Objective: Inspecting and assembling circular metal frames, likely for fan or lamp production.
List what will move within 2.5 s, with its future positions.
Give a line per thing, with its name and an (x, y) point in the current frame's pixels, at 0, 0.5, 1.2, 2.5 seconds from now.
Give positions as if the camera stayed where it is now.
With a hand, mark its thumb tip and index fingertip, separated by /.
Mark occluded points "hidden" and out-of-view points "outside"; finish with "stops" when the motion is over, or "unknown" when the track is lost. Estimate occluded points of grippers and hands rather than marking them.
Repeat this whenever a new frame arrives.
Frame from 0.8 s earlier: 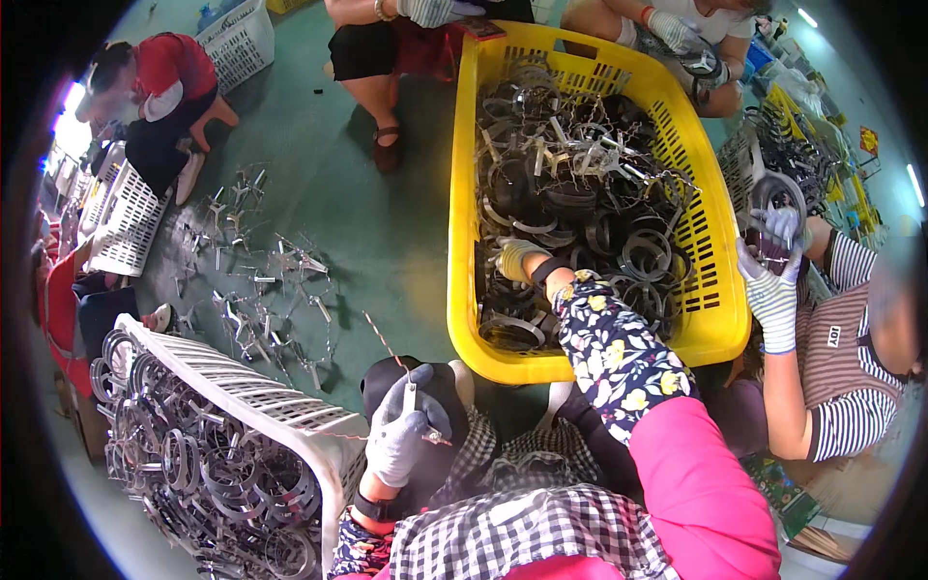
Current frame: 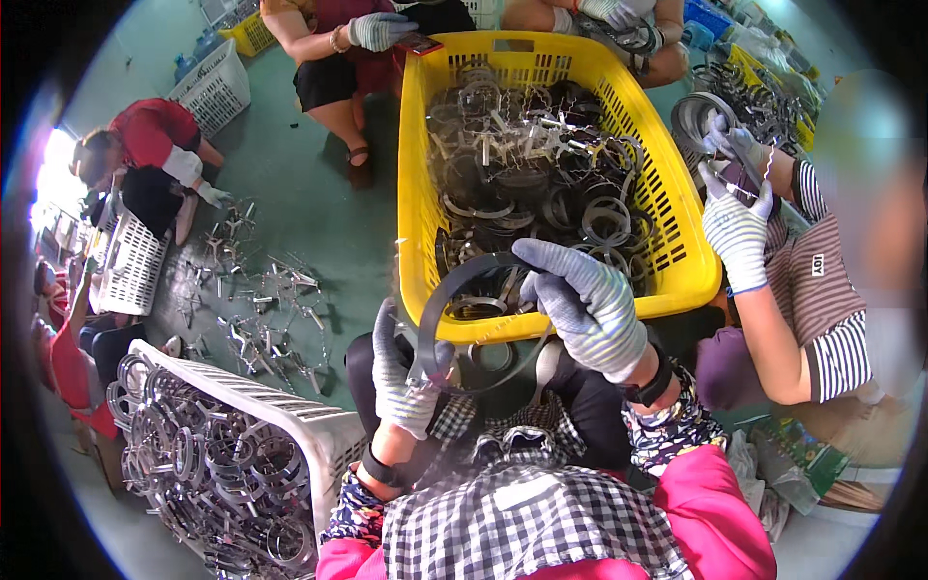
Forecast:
dark metal ring: (481, 319) (488, 338) (459, 349) (464, 373)
metal spoke bracket with wires: (418, 365) (464, 390) (462, 366) (471, 355)
left hand: (447, 345)/(392, 298) (469, 375)/(432, 322) (461, 375)/(433, 326) (472, 375)/(459, 337)
right hand: (539, 282)/(519, 245) (530, 300)/(519, 273) (491, 328)/(481, 314) (477, 336)/(462, 330)

